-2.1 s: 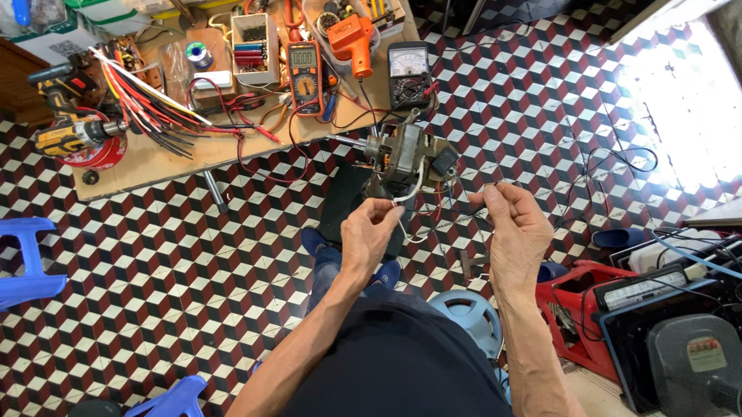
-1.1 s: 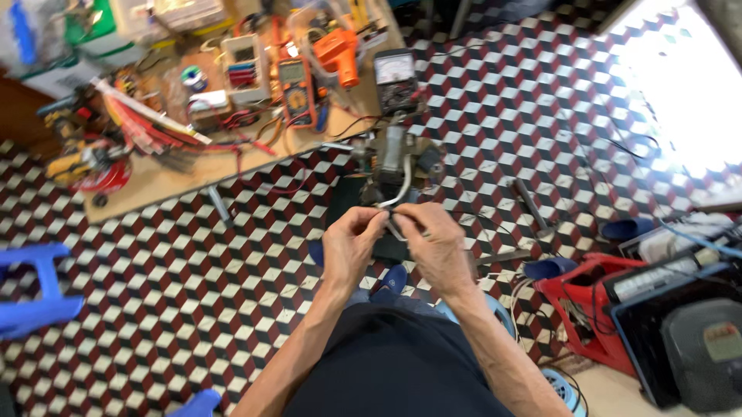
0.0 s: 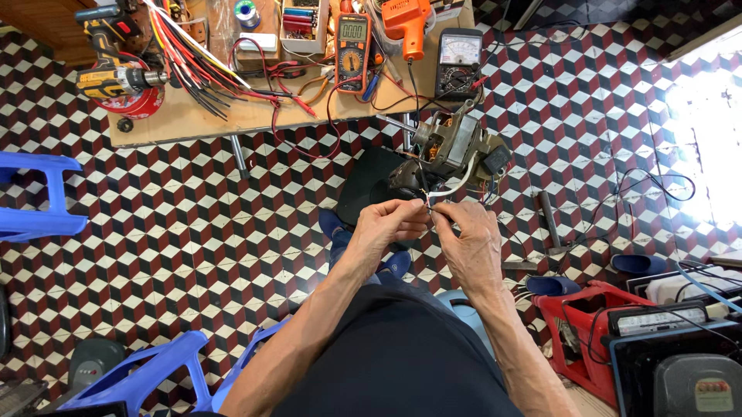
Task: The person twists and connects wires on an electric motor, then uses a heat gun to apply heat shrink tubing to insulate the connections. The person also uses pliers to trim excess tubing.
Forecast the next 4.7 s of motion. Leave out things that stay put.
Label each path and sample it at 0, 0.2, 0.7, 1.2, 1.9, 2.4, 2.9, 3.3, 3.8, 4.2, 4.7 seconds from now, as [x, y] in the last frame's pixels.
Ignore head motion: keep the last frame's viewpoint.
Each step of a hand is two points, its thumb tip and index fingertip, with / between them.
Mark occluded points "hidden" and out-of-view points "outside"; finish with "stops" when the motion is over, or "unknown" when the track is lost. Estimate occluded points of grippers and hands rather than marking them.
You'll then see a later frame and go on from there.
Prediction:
thin dark wire: [431, 210] [431, 211] [429, 208] [427, 204] [425, 201] [426, 203] [421, 204] [419, 201] [425, 199] stops
right hand: [436, 216]/[436, 209] [436, 217]/[436, 211] [434, 211]/[434, 205] [432, 205]/[430, 199] [430, 202]/[428, 200] [432, 202]/[429, 197] [427, 208]/[422, 199] [423, 205]/[422, 195] [429, 202]/[427, 193] [433, 204]/[434, 196] [432, 206]/[432, 198]

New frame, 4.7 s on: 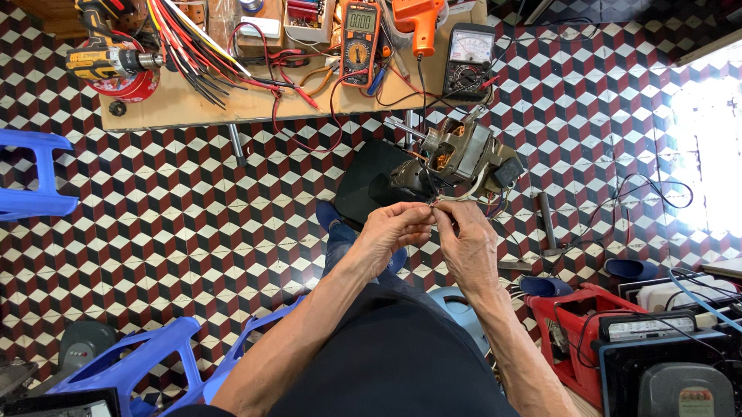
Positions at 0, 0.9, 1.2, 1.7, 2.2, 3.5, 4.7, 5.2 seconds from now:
thin dark wire: [435, 206] [466, 219] [470, 222] stops
left hand: [421, 207]/[427, 210] [415, 200]/[419, 205] [420, 206]/[421, 214] [418, 217]/[417, 201] [423, 219]/[423, 211] [424, 222]/[427, 211] [427, 219]/[423, 211] [424, 208]/[432, 220]
right hand: [439, 213]/[439, 204] [438, 211]/[427, 216] [436, 210]/[433, 210] stops

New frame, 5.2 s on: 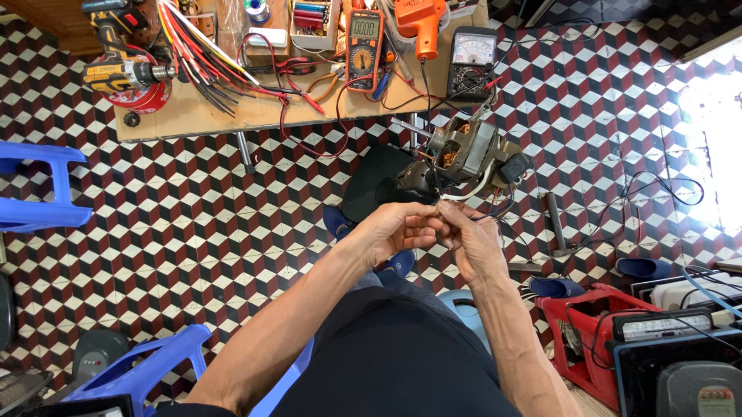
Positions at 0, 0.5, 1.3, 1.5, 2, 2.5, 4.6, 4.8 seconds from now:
white motor wire: [450, 198] [450, 197] [450, 197] [450, 196] [447, 197] [449, 200] [447, 251] [447, 251]
left hand: [429, 205]/[437, 217] [435, 217]/[431, 206] [430, 207]/[430, 209] [427, 204]/[438, 214] [434, 217]/[430, 207] [436, 213]/[432, 210] outside outside
right hand: [446, 204]/[442, 206] [446, 205]/[445, 210] [447, 206]/[445, 211] [447, 205]/[444, 207] [445, 204]/[445, 211] [447, 208]/[444, 213] [347, 172]/[347, 178] [343, 155]/[338, 159]

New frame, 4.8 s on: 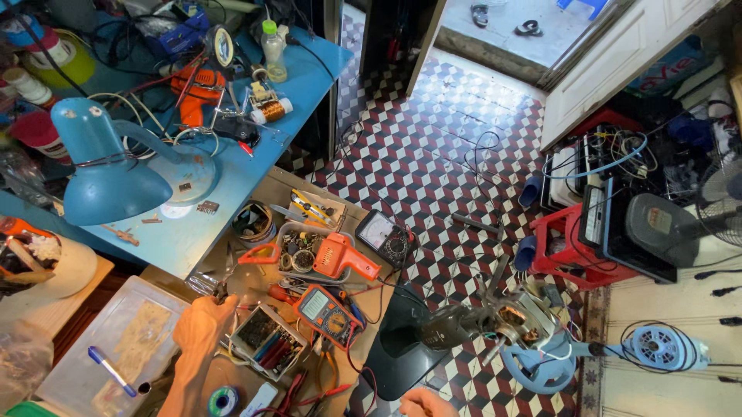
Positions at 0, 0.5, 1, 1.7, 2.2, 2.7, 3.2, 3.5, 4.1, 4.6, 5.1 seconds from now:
red-handled scissors: [241, 264] outside outside outside outside outside outside outside [545, 415] outside outside
white motor wire: [556, 353] [556, 353] [556, 353] [556, 353] [560, 350] [560, 365] [570, 365] [569, 366] [573, 371] stops
left hand: [232, 300]/[220, 311] outside outside outside [542, 355]/[553, 357] [544, 372]/[547, 361] [552, 369]/[549, 363] [551, 369]/[548, 363] [555, 374]/[554, 368] [551, 378]/[561, 369] [545, 379]/[552, 370]
right hand: [405, 392]/[401, 397] outside outside outside outside outside [502, 394]/[504, 416] [501, 392]/outside [497, 390]/outside outside outside

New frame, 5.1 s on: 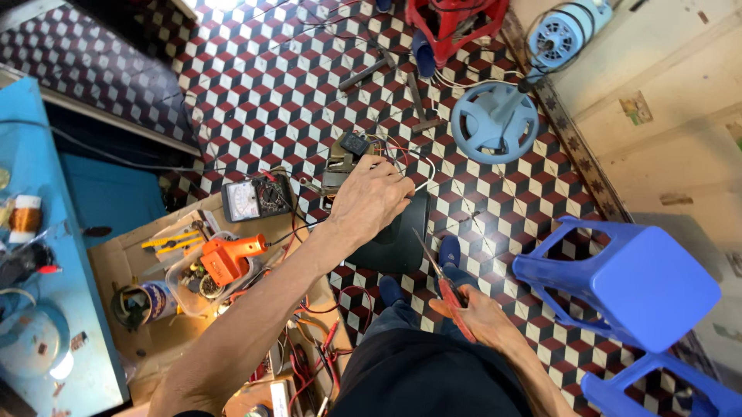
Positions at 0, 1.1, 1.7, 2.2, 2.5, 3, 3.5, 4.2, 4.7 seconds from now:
red-handled scissors: [444, 287] [262, 362] [187, 382] [210, 380] [225, 379] stops
orange soldering gun: [230, 256] [230, 256] [236, 249] [351, 342] [457, 321] [522, 195] [500, 178] [499, 187] [500, 178]
small round flux tin: [210, 285] [210, 285] [210, 285] [238, 257] [199, 264] [388, 263] [408, 205] stops
left hand: [407, 204]/[406, 193] [274, 352]/[280, 353] [224, 362]/[203, 365] [252, 258]/[231, 257] [217, 257]/[189, 265] [402, 259]/[378, 247] [423, 211]/[392, 196] [424, 209]/[398, 197] [418, 212]/[394, 193]
right hand: [436, 305]/[458, 306] [281, 340]/[270, 325] [265, 245]/[247, 226] [358, 301]/[364, 278] [455, 312]/[463, 301] [493, 227]/[490, 215] [478, 209]/[470, 190] [489, 206]/[476, 201] [486, 209]/[471, 189]

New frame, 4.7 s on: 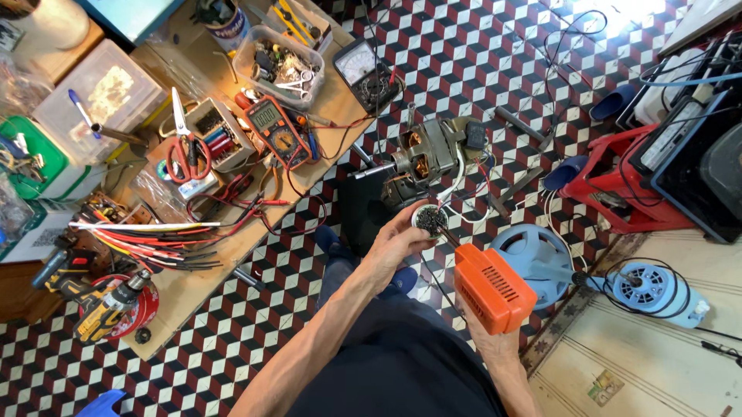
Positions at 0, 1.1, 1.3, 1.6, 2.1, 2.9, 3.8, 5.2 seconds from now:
orange soldering gun: [494, 287] [499, 293] [500, 293] [498, 294] [499, 297] [500, 295] [506, 290] [509, 283]
left hand: [423, 232]/[428, 203] [411, 213]/[424, 201] [412, 213]/[425, 201] [412, 211]/[424, 200] [413, 212]/[425, 201] [414, 213]/[426, 202] [421, 220]/[419, 204] [425, 225]/[420, 202]
right hand: [457, 291]/[469, 268] [457, 289]/[471, 274] [457, 290]/[471, 274] [456, 292]/[470, 275] [456, 289]/[463, 285] [457, 291]/[473, 274] [459, 287]/[471, 270] [462, 279]/[469, 267]

